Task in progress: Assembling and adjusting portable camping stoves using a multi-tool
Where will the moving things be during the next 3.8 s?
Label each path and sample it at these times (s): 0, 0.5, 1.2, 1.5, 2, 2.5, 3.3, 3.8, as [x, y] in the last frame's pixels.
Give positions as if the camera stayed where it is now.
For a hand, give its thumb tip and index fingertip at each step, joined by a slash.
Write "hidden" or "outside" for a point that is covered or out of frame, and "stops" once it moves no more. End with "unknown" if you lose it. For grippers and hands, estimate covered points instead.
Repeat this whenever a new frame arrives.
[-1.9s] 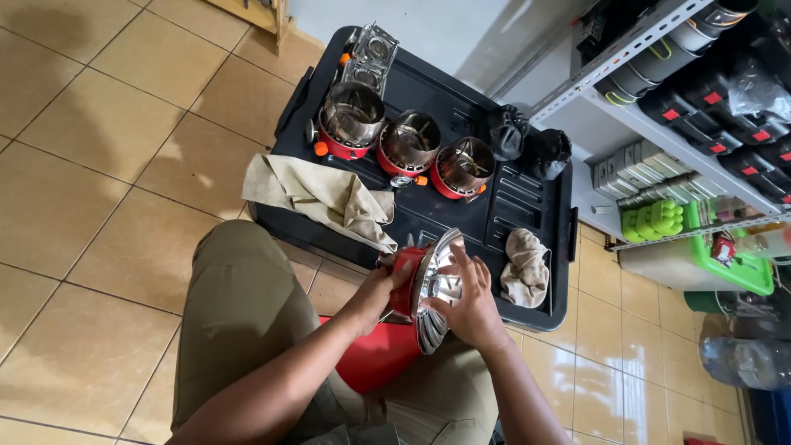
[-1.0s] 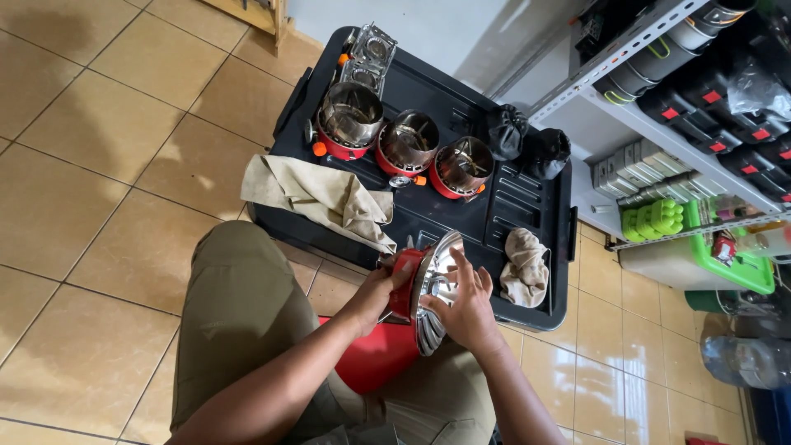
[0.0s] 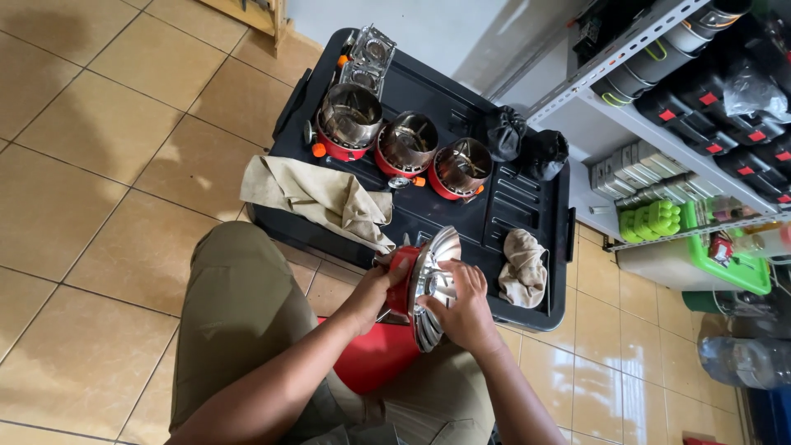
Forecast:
right hand: [415, 304]/[441, 266] [417, 305]/[429, 271] stops

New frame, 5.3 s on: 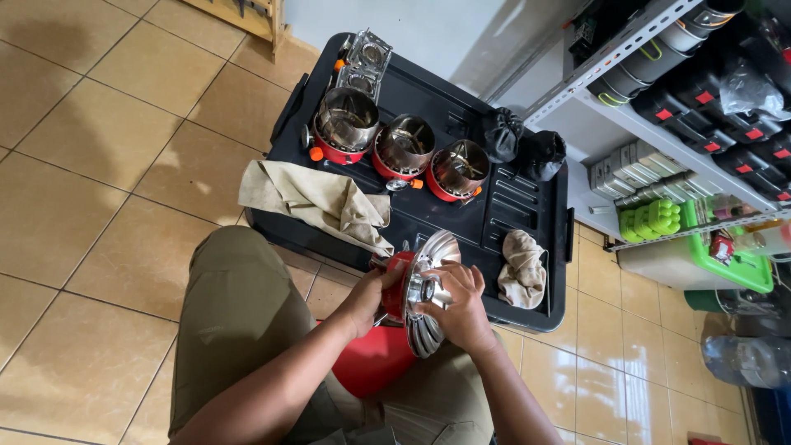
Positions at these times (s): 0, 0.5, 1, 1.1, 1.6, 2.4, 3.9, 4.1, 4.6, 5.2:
left hand: [406, 263]/[409, 267] [405, 260]/[409, 267] [405, 260]/[408, 266] [405, 259]/[409, 266] [407, 260]/[410, 264] [405, 263]/[408, 267] [391, 257]/[403, 257] [394, 254]/[407, 252] [404, 271]/[408, 251] [428, 318]/[410, 254]
right hand: [410, 312]/[423, 277] [409, 311]/[429, 286] [411, 308]/[425, 274] [411, 308]/[424, 273] [411, 305]/[424, 270] [410, 314]/[423, 275] [489, 302]/[471, 275] [491, 306]/[470, 274] [463, 306]/[465, 277] [441, 323]/[479, 266]

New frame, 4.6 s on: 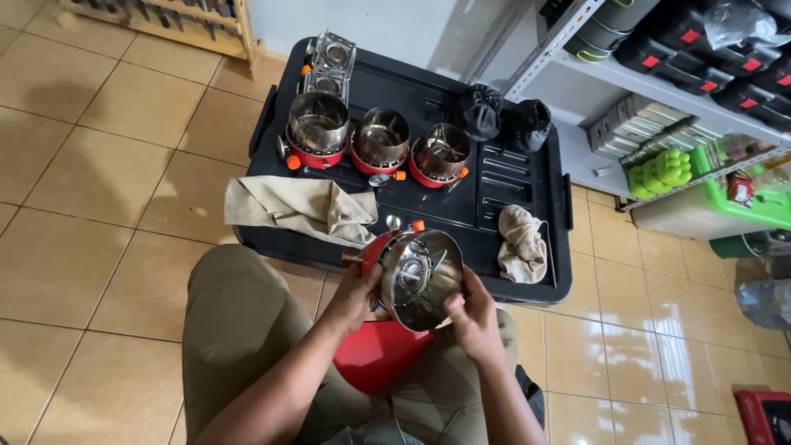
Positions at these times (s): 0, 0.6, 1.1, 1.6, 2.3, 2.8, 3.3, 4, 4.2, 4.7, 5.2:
red camping stove with steel petal windscreen: [414, 277] [417, 279] [435, 280] [436, 290] [428, 303] [446, 301] [456, 281] [433, 62] [403, 68] [385, 75] [389, 75]
left hand: [385, 262]/[392, 242] [414, 305]/[393, 244] [394, 280]/[385, 238] [387, 265]/[397, 247] [382, 249]/[379, 239] [398, 252]/[404, 227] [447, 308]/[440, 239] [374, 228]/[353, 198] stops
right hand: [449, 289]/[452, 259] [427, 308]/[465, 246] [449, 312]/[474, 261] [454, 324]/[475, 269] [460, 332]/[460, 271] [481, 322]/[470, 274] [487, 294]/[459, 275] [426, 56]/[454, 14] [389, 58]/[416, 22] [362, 65]/[388, 31] [465, 92]/[488, 80]

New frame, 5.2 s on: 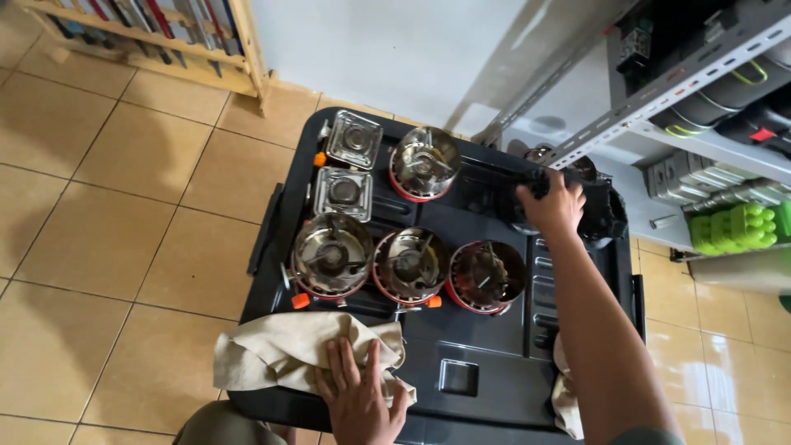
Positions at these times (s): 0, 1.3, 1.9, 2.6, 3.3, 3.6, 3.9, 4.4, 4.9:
black drawstring pouch: [534, 204] [440, 437] [436, 434] [447, 441] outside outside [450, 430] [446, 428] outside
left hand: [400, 384]/[375, 341] outside/[419, 437] outside outside outside outside outside outside/[450, 438] outside/[428, 443]
right hand: [520, 189]/[549, 171] outside outside outside outside outside outside/[480, 440] outside outside

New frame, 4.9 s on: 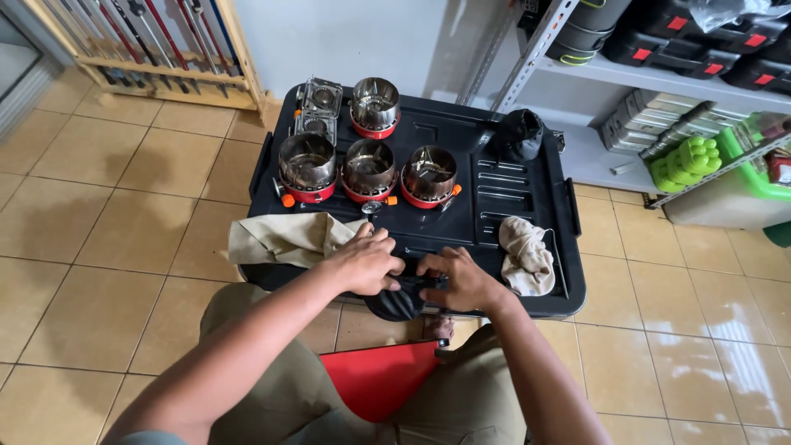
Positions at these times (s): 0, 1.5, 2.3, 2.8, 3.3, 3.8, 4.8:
black drawstring pouch: [399, 289] [408, 278] [403, 280] [409, 276] [383, 279] [391, 290] [338, 283]
square folding camping stove with orange knob: hidden [409, 267] hidden hidden [417, 280] [431, 280] [462, 253]
left hand: [398, 290]/[386, 276] [378, 294]/[379, 285] [382, 284]/[374, 270] [375, 269]/[379, 272] [347, 255]/[352, 258] [363, 269]/[370, 272] [349, 266]/[356, 265]
right hand: [421, 297]/[420, 277] [435, 301]/[438, 285] [419, 277]/[411, 252] [435, 284]/[432, 265] [427, 290]/[439, 258] [431, 288]/[437, 261] [455, 251]/[474, 233]

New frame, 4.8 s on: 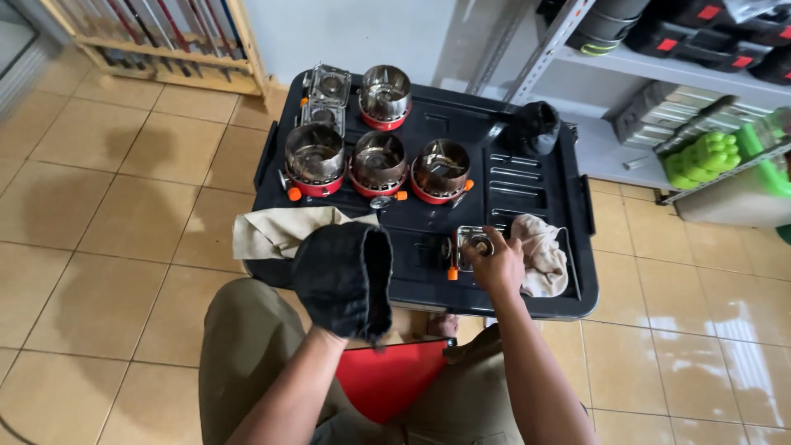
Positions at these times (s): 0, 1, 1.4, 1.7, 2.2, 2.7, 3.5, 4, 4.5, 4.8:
black drawstring pouch: [344, 279] [576, 387] outside [575, 424] stops
square folding camping stove with orange knob: [472, 251] [478, 249] [478, 249] [478, 249] [478, 249] [466, 255] [418, 254] [384, 276] [399, 285] [410, 298]
left hand: [355, 262]/[362, 261] [449, 343]/[457, 333] [422, 368]/[414, 347] [410, 328]/[418, 305] [402, 317]/[402, 303] [430, 293]/[417, 265] [424, 308]/[399, 238] [339, 276]/[388, 248] [355, 267]/[402, 251] [368, 269]/[420, 263]
right hand: [465, 250]/[485, 230] [582, 398]/[586, 393] outside outside [487, 253]/[510, 246] [491, 251]/[493, 258] [435, 284]/[435, 284] [405, 323]/[403, 329] [446, 315]/[446, 311] [444, 312]/[445, 304]

